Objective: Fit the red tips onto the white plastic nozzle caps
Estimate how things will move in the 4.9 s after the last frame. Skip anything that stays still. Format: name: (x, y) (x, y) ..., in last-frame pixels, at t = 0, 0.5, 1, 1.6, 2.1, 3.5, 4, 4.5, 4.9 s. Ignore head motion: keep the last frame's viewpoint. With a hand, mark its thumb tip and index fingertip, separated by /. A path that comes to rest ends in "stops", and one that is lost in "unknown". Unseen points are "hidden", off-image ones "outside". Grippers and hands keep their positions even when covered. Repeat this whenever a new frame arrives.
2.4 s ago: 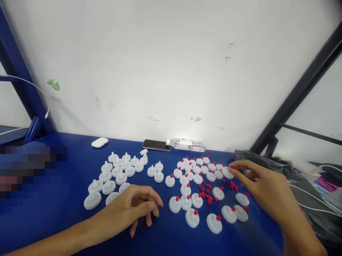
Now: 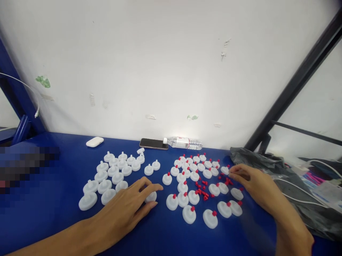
white plastic nozzle cap: (151, 196) (151, 203) (153, 209) (149, 212) (153, 204) (151, 209) (153, 219) (194, 171) (248, 167)
small red tip: (230, 171) (228, 166) (199, 177) (153, 215) (155, 215) (156, 217) (179, 196) (206, 170) (230, 183)
left hand: (154, 200)/(164, 189) (155, 209)/(158, 201) (157, 221)/(158, 207) (160, 229)/(159, 210) (162, 222)/(171, 197) (164, 228)/(171, 219) (166, 215)/(167, 226) (154, 194)/(161, 221) (130, 165)/(121, 179)
right hand: (231, 173)/(229, 174) (228, 167)/(228, 168) (197, 179)/(199, 179) (158, 216)/(157, 218) (156, 217)/(151, 219) (156, 220)/(149, 223) (154, 218)/(151, 222) (206, 175)/(202, 172) (253, 163)/(251, 161)

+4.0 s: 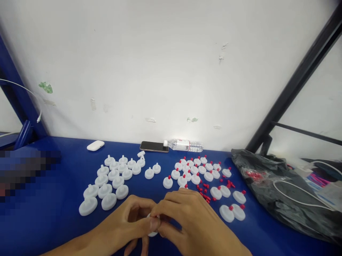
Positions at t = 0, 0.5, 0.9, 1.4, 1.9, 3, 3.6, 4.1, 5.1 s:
white plastic nozzle cap: (152, 224) hidden (248, 169) (238, 188) (240, 190) stops
white plastic nozzle cap: (122, 192) (122, 192) (122, 192) (134, 200) (139, 202) (149, 200) (149, 203) (149, 208) (149, 211)
small red tip: (180, 199) (206, 173) (230, 185) (245, 192) hidden hidden (245, 187) stops
small red tip: hidden hidden hidden hidden hidden (234, 184) (204, 193) (159, 206) (161, 208)
left hand: (166, 220)/(168, 231) (154, 198)/(161, 226) (130, 169)/(121, 183) (135, 186)/(127, 196) (142, 199)/(144, 200) (152, 204)/(160, 198) (153, 209)/(159, 199) (155, 217)/(158, 204) (156, 221)/(160, 205)
right hand: (155, 223)/(151, 227) (206, 178)/(202, 175) (254, 164)/(251, 163) (240, 185)/(240, 188) (235, 180)/(232, 182) (232, 179)/(231, 183) (185, 186)/(182, 189) (162, 203)/(160, 211) (168, 202)/(164, 212)

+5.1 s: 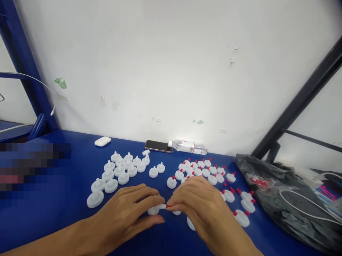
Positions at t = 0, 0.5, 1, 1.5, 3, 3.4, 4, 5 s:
white plastic nozzle cap: (154, 209) (153, 207) (154, 201) (156, 199) (156, 201) (156, 202) (156, 204) (159, 204)
left hand: (162, 219)/(165, 204) (160, 215)/(164, 201) (157, 211)/(164, 200) (158, 212)/(167, 198) (166, 213)/(173, 203) (168, 217)/(172, 202) (169, 218)/(170, 211) (146, 204)/(164, 191)
right hand: (175, 201)/(170, 211) (171, 205)/(165, 208) (173, 205)/(158, 198) (171, 206)/(159, 201) (168, 211)/(151, 188) (168, 215)/(150, 187) (169, 223)/(149, 193) (166, 198)/(160, 198)

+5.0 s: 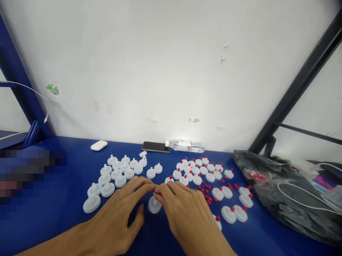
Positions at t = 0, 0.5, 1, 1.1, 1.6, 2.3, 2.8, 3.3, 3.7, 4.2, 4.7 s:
white plastic nozzle cap: (151, 174) (151, 174) (151, 174) (151, 174) (148, 177) (148, 200) (146, 196) (149, 193) (150, 198) stops
left hand: (142, 206)/(160, 192) (141, 196)/(160, 176) (138, 193)/(158, 176) (140, 191)/(158, 179) (147, 194)/(157, 176) (144, 197)/(156, 200) (146, 199)/(160, 192) (143, 195)/(160, 183) (148, 200)/(161, 188) (152, 202)/(162, 189) (152, 204)/(159, 189)
right hand: (162, 198)/(156, 198) (170, 194)/(164, 199) (234, 171)/(229, 170) (239, 178)/(234, 177) (237, 186)/(233, 185) (237, 192)/(233, 192) (235, 190)/(234, 194) (232, 186)/(231, 191) (229, 177)/(228, 179) (179, 186)/(172, 191) (164, 194)/(157, 200)

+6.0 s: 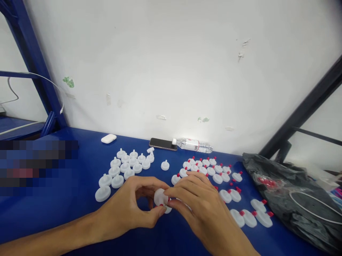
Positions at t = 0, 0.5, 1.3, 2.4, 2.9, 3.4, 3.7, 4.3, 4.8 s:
white plastic nozzle cap: (160, 198) (155, 183) (154, 190) hidden (152, 188) stops
white plastic nozzle cap: (165, 166) (165, 166) (165, 166) (175, 166) (173, 193) (172, 191) (171, 189) (162, 202) (156, 197)
small red tip: (155, 206) (155, 206) (155, 206) (157, 196) (160, 188) (161, 191) (162, 194) (157, 207) (175, 187)
left hand: (162, 210)/(172, 200) (158, 191)/(164, 183) (154, 185)/(161, 184) (158, 191)/(166, 194) (165, 190)/(167, 190) (164, 192)/(167, 195) (166, 199)/(163, 181) (163, 218)/(176, 190) (164, 217)/(174, 196)
right hand: (170, 198)/(162, 198) (175, 191)/(169, 190) (176, 188)/(175, 196) (179, 161)/(180, 166) (171, 195)/(165, 197) (171, 193)/(165, 192) (171, 192)/(161, 182) (160, 205)/(150, 203) (156, 206)/(153, 205)

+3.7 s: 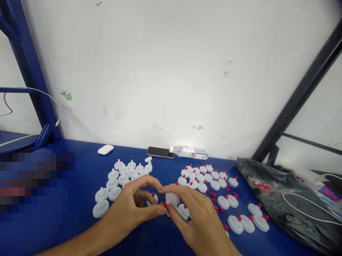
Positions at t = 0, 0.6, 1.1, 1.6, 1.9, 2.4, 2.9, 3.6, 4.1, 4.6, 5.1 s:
white plastic nozzle cap: (172, 199) (164, 213) (158, 208) (184, 183) (180, 193) (178, 196) stops
white plastic nozzle cap: hidden hidden hidden hidden hidden hidden hidden (145, 192) (148, 191) (158, 196) (158, 197)
small red tip: (165, 205) (161, 218) (175, 198) (186, 183) (181, 189) hidden hidden (179, 194) stops
left hand: (168, 210)/(163, 191) (166, 230)/(177, 200) (167, 228)/(175, 206) (157, 185)/(163, 196) (159, 188)/(162, 204) (146, 184)/(139, 194) (146, 190)/(142, 199) (144, 191)/(145, 187) (144, 193)/(147, 190) (153, 202)/(161, 194) (154, 203)/(163, 188)
right hand: (172, 202)/(162, 192) (162, 216)/(152, 214) (158, 217)/(155, 217) (186, 185)/(180, 180) (182, 192)/(177, 192) (182, 192)/(174, 193) (184, 191)/(175, 196) (191, 182)/(186, 184) (220, 202)/(216, 201) (221, 211)/(216, 215) (231, 212)/(229, 216)

